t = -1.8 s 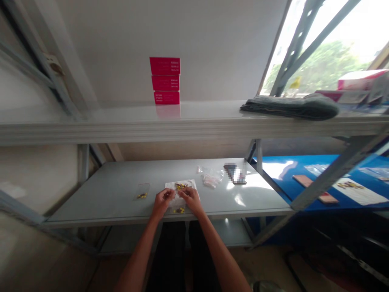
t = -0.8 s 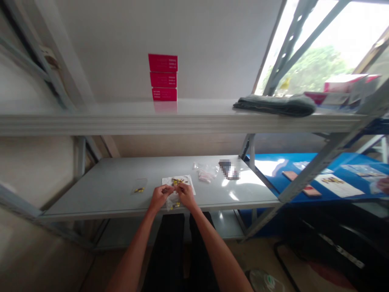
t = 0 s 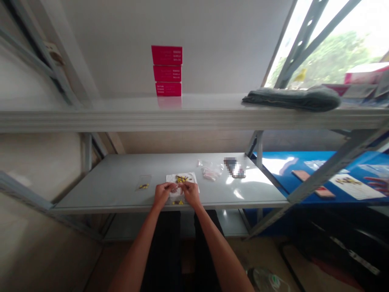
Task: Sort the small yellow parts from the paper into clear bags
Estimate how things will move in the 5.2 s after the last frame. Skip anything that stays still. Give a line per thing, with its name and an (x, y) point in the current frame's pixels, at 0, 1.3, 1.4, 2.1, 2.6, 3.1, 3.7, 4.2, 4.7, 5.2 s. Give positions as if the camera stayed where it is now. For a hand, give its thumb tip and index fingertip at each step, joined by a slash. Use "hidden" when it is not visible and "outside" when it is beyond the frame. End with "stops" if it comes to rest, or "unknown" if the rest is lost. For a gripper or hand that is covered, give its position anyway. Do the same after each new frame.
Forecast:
small clear zip bag: (177, 196) (143, 186) stops
small clear zip bag: (202, 165) (202, 165) (201, 164) (174, 182) (162, 181) (174, 186) (175, 191) (170, 188) (171, 187) (174, 191)
left hand: (176, 184)/(177, 187) (152, 180)/(150, 176) (151, 178)/(150, 176) (170, 182)/(167, 176) (165, 179)/(162, 175) (176, 183)/(175, 180) (178, 187)/(178, 183) (169, 181)/(170, 181) (170, 181)/(169, 175) (174, 184)/(174, 181)
right hand: (180, 183)/(178, 189) (188, 176)/(185, 179) (198, 172)/(195, 168) (184, 174)/(180, 175) (194, 178)/(190, 178) (183, 182)/(181, 182) (181, 186)/(177, 186) (189, 182)/(185, 180) (183, 185)/(181, 186) (184, 183)/(181, 186)

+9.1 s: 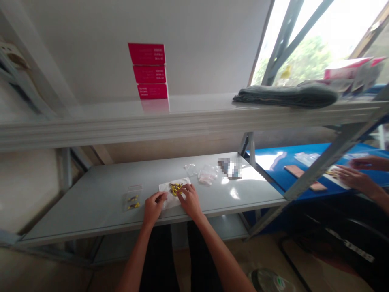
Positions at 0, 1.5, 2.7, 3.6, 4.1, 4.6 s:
right hand: (179, 193)/(176, 193) (218, 185)/(214, 178) (181, 193)/(178, 193) (216, 184)/(211, 179) (232, 183)/(227, 177) (230, 176)/(230, 167)

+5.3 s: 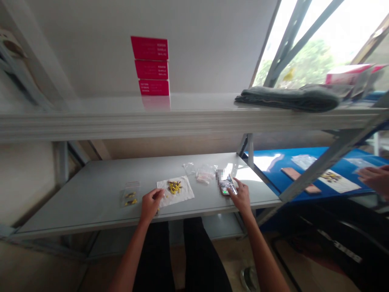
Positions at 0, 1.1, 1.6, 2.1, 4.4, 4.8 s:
small clear zip bag: (160, 202) (165, 202) (160, 200) (161, 199) (162, 201) (164, 195)
left hand: (164, 191)/(164, 193) (172, 195)/(175, 195) (163, 190)/(164, 192) (162, 190)/(164, 192) (158, 188)/(160, 189) (159, 188)/(163, 188)
right hand: (229, 188)/(234, 179) (231, 181)/(236, 178) (232, 189)/(236, 182) (230, 186)/(236, 181) (162, 191)/(161, 196) (174, 185)/(170, 187)

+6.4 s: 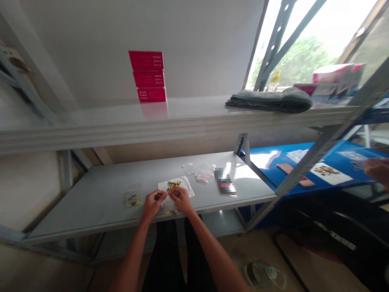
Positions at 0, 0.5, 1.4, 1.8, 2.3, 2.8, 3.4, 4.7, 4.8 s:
small clear zip bag: (170, 204) (168, 203) (166, 208) (167, 206) (158, 202) (141, 196) (135, 201) stops
small clear zip bag: (188, 169) (188, 169) (188, 169) (188, 169) (188, 169) (188, 168) (145, 192) (164, 202) (166, 198)
left hand: (167, 193)/(167, 195) (166, 192)/(166, 193) (168, 196)/(167, 195) (167, 194)/(167, 195) (154, 189)/(155, 191) (148, 189)/(147, 186) (152, 194)/(149, 189) (164, 199)/(162, 191) (164, 198)/(161, 191)
right hand: (169, 193)/(169, 195) (170, 192)/(170, 195) (170, 194)/(172, 201) (170, 192)/(171, 197) (176, 186)/(175, 193) (189, 175)/(186, 175) (175, 191)/(172, 190) (166, 197)/(162, 197) (170, 193)/(165, 191)

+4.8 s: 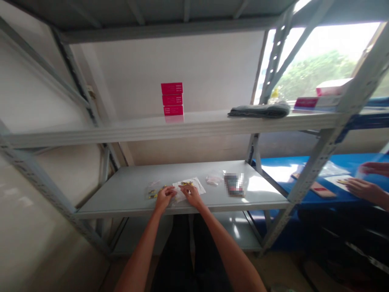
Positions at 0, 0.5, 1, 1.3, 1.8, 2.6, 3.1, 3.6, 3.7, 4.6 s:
left hand: (177, 193)/(175, 188) (177, 193)/(175, 189) (177, 193)/(175, 189) (176, 192)/(174, 188) (173, 187)/(172, 184) (179, 189)/(179, 186) (178, 189)/(178, 186) (174, 185)/(174, 185) (175, 186)/(174, 184) (179, 188)/(178, 186)
right hand: (182, 189)/(178, 188) (183, 188)/(181, 189) (179, 191)/(178, 191) (183, 191)/(176, 188) (184, 189)/(181, 189) (180, 190)/(179, 192) (180, 189)/(179, 191) (193, 188)/(189, 184) (192, 189)/(189, 188) (183, 189)/(181, 190)

